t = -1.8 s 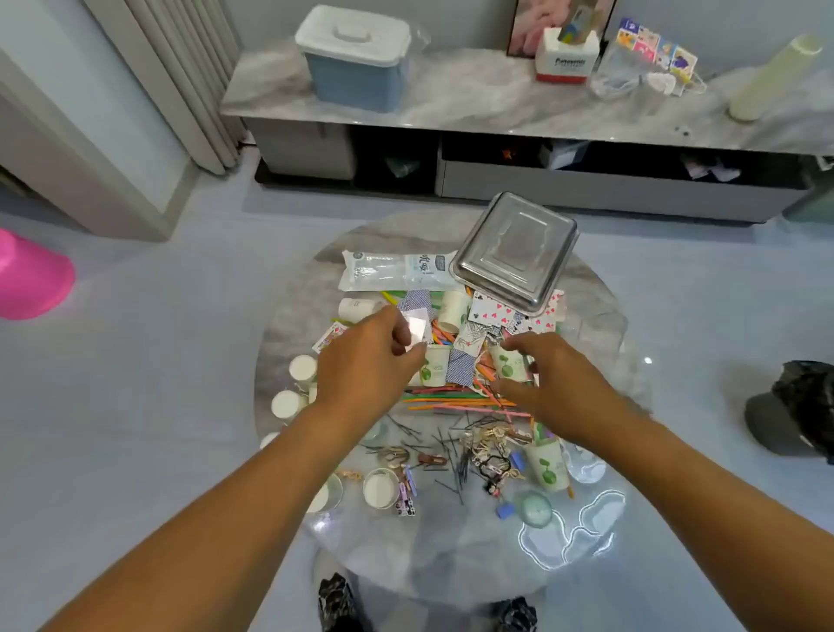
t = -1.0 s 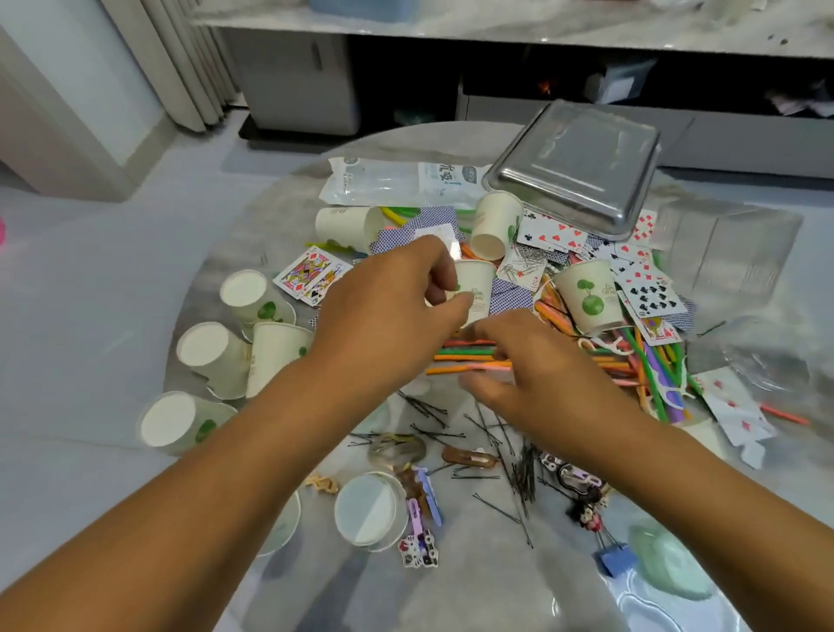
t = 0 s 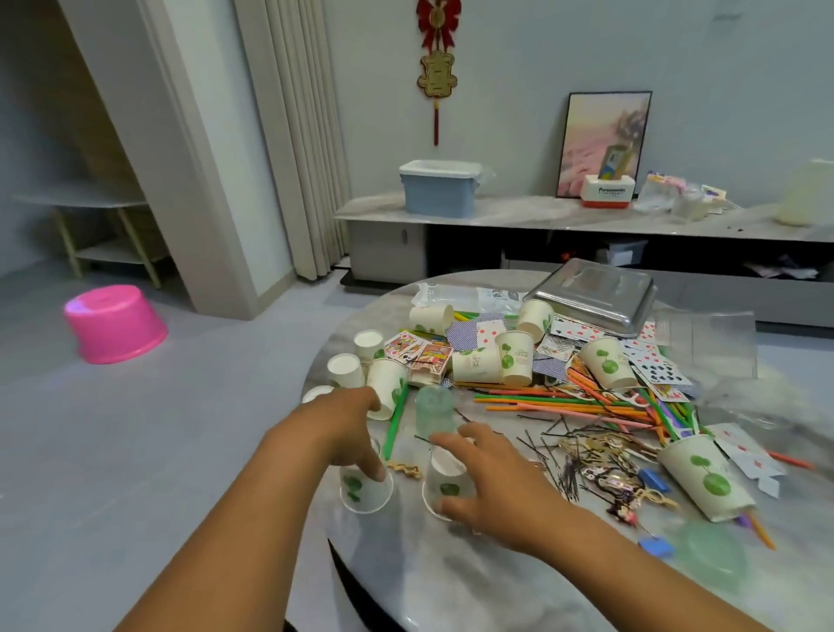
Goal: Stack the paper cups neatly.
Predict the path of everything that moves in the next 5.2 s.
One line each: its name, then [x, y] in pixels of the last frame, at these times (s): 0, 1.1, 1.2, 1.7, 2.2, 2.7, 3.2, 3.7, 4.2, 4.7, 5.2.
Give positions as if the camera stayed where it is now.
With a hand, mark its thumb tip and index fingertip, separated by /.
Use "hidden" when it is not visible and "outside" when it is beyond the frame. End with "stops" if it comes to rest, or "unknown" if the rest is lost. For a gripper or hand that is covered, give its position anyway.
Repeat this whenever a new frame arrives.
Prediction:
paper cup (base of the stack): [447, 482] [429, 505] [429, 505] [426, 509] [428, 506] [426, 515] [428, 513] [424, 514] [422, 503] [421, 490] [428, 494]
paper cup with green print: [365, 482] [443, 441] [436, 456] [433, 484] [433, 488] hidden hidden hidden hidden hidden hidden
paper cup with green print: [317, 396] [317, 396] [320, 401] [335, 427] [402, 426] [434, 481] [433, 489] [427, 493] hidden hidden hidden
paper cup with green print: [345, 371] [345, 371] [345, 371] [345, 371] [345, 371] [345, 371] [350, 372] [349, 397] [407, 434] [420, 461] hidden
paper cup with green print: [386, 386] [386, 386] [386, 386] [386, 386] [386, 386] [386, 386] [386, 386] [386, 386] [386, 386] [346, 388] [379, 368]
left hand: [386, 476]/[379, 402] [378, 474]/[384, 438] [367, 455]/[359, 426] [349, 429]/[328, 389] [398, 414]/[387, 390] [451, 488]/[435, 441] [358, 390]/[346, 343] [362, 380]/[340, 355] [405, 423]/[409, 385] [374, 402]/[337, 368] [398, 375]/[383, 343]
right hand: [432, 497]/[429, 428] [439, 430]/[441, 381] [426, 451]/[425, 399] [419, 510]/[425, 430] [424, 518]/[432, 436] [416, 528]/[423, 450] [413, 518]/[424, 465] [410, 523]/[423, 474] [401, 504]/[416, 465] [396, 519]/[430, 402] unknown

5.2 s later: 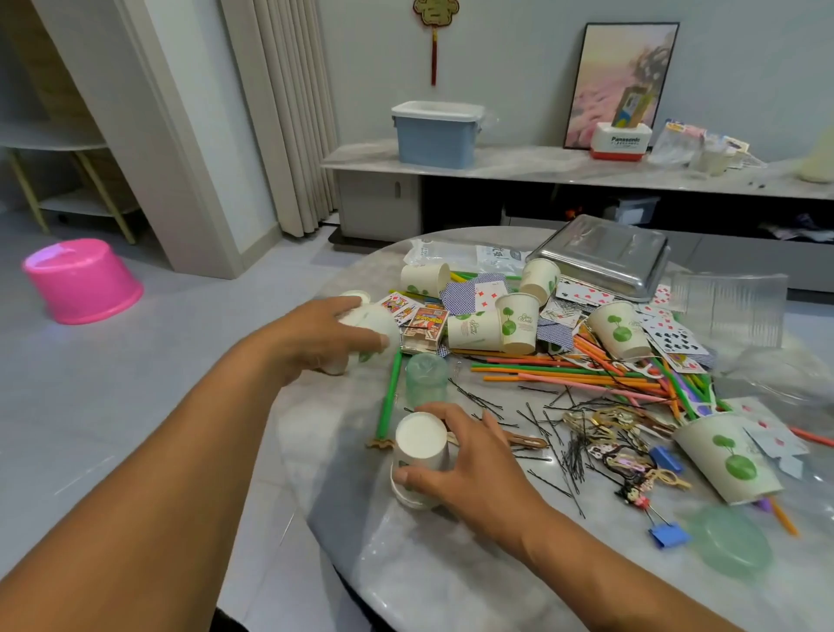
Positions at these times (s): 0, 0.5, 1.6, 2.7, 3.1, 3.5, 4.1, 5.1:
paper cup (base of the stack): [419, 479] [425, 479] [424, 416] [426, 424] stops
paper cup with green print: [365, 332] [430, 433] [426, 393] hidden hidden hidden hidden hidden
paper cup with green print: [354, 298] [354, 298] [354, 298] [354, 298] [354, 298] [355, 318] [414, 385] [434, 400]
paper cup with green print: [425, 279] [425, 279] [425, 279] [425, 279] [425, 279] [425, 279] [425, 279] [426, 254]
paper cup with green print: [473, 330] [473, 330] hidden [478, 298] [427, 405] [438, 405] hidden hidden
paper cup with green print: [517, 323] [517, 323] [441, 302] [422, 395] hidden hidden hidden hidden
left hand: [385, 341]/[369, 304] [441, 460]/[440, 393] [424, 434]/[423, 374] [375, 301]/[399, 333] [352, 338]/[357, 325] [348, 342]/[358, 333] [346, 353]/[357, 343] [379, 360]/[371, 339]

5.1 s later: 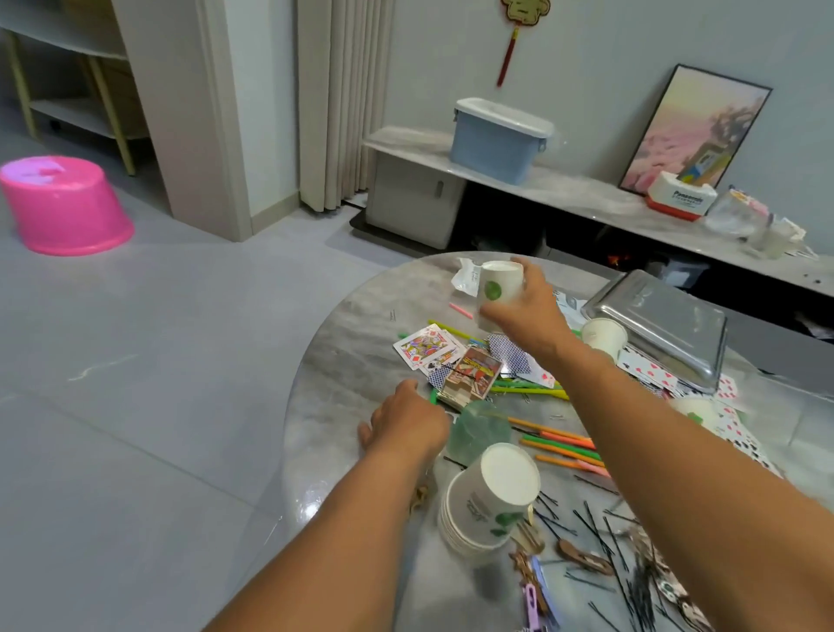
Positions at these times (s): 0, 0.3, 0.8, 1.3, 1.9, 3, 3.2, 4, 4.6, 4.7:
paper cup (base of the stack): [480, 515] [480, 515] [480, 515] [480, 515] [480, 515] [501, 518] [500, 514] [508, 541] stops
paper cup with green print: [499, 293] [565, 385] [498, 492] [498, 494] [498, 494] hidden hidden hidden hidden hidden
paper cup with green print: [603, 339] [603, 339] [603, 339] [603, 348] [573, 368] [514, 483] [512, 478] [519, 501] hidden hidden
paper cup with green print: [696, 412] [696, 412] [696, 412] [696, 412] [696, 412] [696, 426] [691, 403] [647, 422] [517, 508] [519, 505]
left hand: [425, 416]/[413, 380] [434, 420]/[427, 389] [443, 417]/[449, 398] [437, 391]/[433, 380] [443, 340]/[462, 366] [522, 547]/[517, 454] [519, 545]/[517, 453] [522, 578]/[512, 486] [533, 571]/[522, 472] [530, 578]/[520, 481]
right hand: [480, 306]/[508, 260] [555, 408]/[595, 331] [507, 512]/[519, 464] [592, 366]/[603, 306] [601, 330]/[564, 367] [676, 452]/[710, 421] [691, 409]/[717, 389] [677, 383]/[656, 356] [624, 489]/[645, 424] [731, 547]/[764, 483]

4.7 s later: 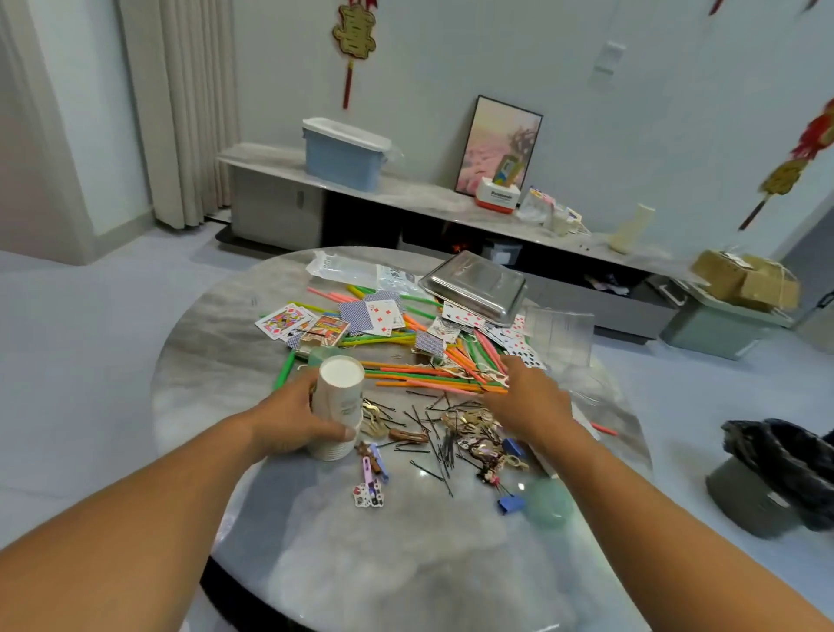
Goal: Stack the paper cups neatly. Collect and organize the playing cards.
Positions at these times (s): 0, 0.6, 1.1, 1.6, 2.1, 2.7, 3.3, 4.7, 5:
paper cup (base of the stack): [336, 420] [377, 394] [387, 392] [401, 412] [280, 331] [235, 351] [231, 370] stops
paper cup with green print: [340, 388] [388, 367] [405, 378] hidden hidden hidden hidden hidden hidden
paper cup with green print: [533, 413] [523, 385] [513, 366] [433, 369] [281, 304] [237, 339] [239, 349] stops
round translucent green lid: [549, 503] [549, 503] [549, 503] hidden hidden hidden [567, 512] [392, 436] [299, 444]
blue binder clip: [511, 503] [511, 503] [511, 503] [511, 503] [511, 503] [511, 503] hidden hidden [469, 495]
left hand: [355, 437]/[347, 381] [396, 419]/[386, 360] [402, 430]/[393, 364] [433, 418]/[415, 358] [329, 343]/[276, 315] [298, 367]/[198, 356] [338, 431]/[283, 403] [411, 443]/[401, 419] [317, 450]/[300, 445]
right hand: [482, 394]/[501, 355] [523, 389]/[538, 363] [518, 340]/[527, 325] [431, 357]/[440, 314] [439, 366]/[443, 336] [471, 418]/[476, 397] [508, 444]/[511, 436] [469, 430]/[460, 428] [438, 487]/[459, 444]

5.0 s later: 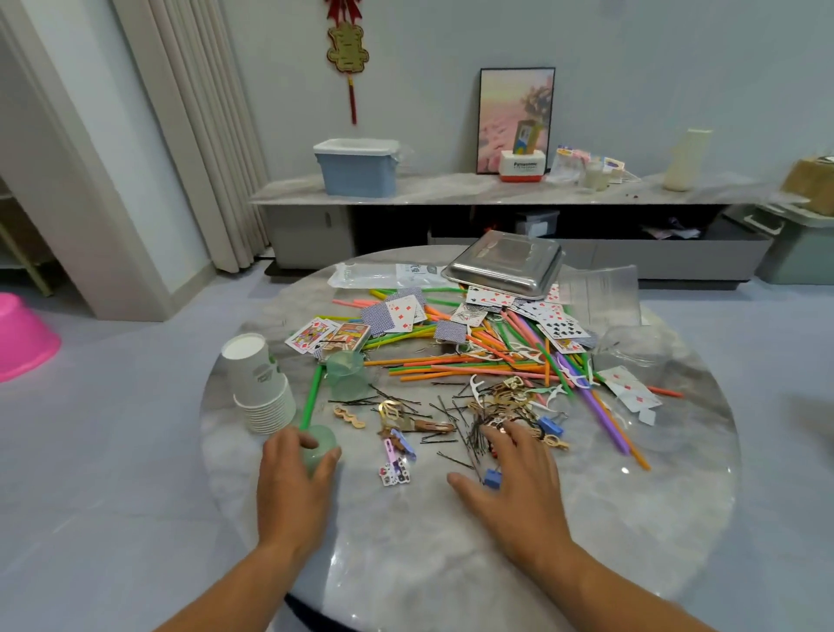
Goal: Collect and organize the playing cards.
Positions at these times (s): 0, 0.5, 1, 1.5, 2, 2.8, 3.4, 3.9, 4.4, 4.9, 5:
bunch of playing cards with a red diamond card: [395, 314] [395, 314] [395, 314] [395, 314] [395, 314] [406, 297] [409, 301] [406, 314] [397, 297] [374, 287] [369, 286]
bunch of blue-backed playing cards: [469, 314] [469, 314] [469, 314] [469, 314] [469, 314] [469, 314] [464, 313] [468, 305] [484, 279] [437, 323] [442, 299]
blue binder clip: [493, 478] [483, 473] [475, 468] [475, 468] hidden hidden hidden hidden hidden hidden hidden
purple straw: [593, 404] [593, 404] [566, 366] [522, 403] [523, 372] [523, 372] [523, 372] [523, 372] [523, 372] hidden hidden
left hand: [334, 450]/[315, 447] [426, 448]/[403, 402] [449, 409]/[424, 374] [456, 399]/[441, 362] [481, 305]/[470, 282] [416, 304]/[415, 298] [399, 313]/[404, 293] [417, 317]/[392, 291] [401, 288]/[391, 281] [360, 271]/[348, 288] [354, 274]/[345, 290]
right hand: [456, 472]/[479, 427] [435, 442]/[437, 410] [586, 383]/[601, 375] [526, 364]/[531, 376] [534, 322]/[543, 308] [502, 309]/[513, 315] [477, 334]/[461, 298] [472, 306]/[464, 292] [489, 272]/[488, 267] [439, 315]/[445, 308] [445, 292]/[447, 287]

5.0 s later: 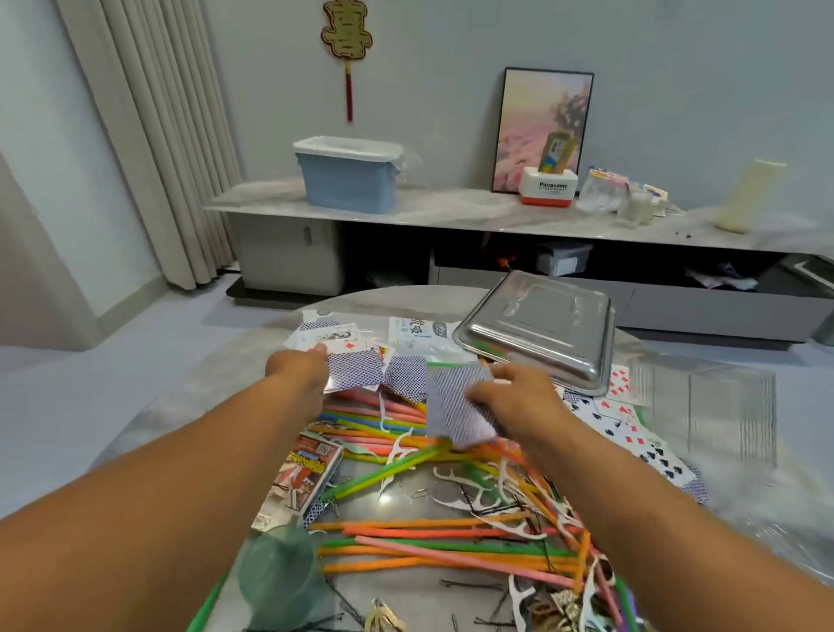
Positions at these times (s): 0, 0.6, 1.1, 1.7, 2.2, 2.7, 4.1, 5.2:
bunch of playing cards with a red diamond card: [347, 361] [392, 393] hidden hidden hidden hidden hidden hidden
bunch of blue-backed playing cards: [460, 403] [416, 365] [468, 372] [483, 388] [457, 373] [441, 376] [539, 431] [483, 467]
face playing cards: [243, 443] [243, 443] [243, 443] [291, 424] [339, 348] hidden [519, 437] hidden
left hand: [325, 343]/[311, 363] [382, 378]/[380, 380] [361, 375]/[358, 358] [288, 443]/[265, 421] [327, 340]/[329, 336] [380, 318]/[444, 360] [328, 522]/[261, 461] [481, 456]/[477, 445]
right hand: [466, 392]/[470, 382] [404, 375]/[417, 371] [453, 378]/[465, 370] [468, 398]/[478, 391] [441, 362]/[428, 368] [432, 391]/[413, 386] [524, 443]/[520, 430] [528, 412]/[496, 423]

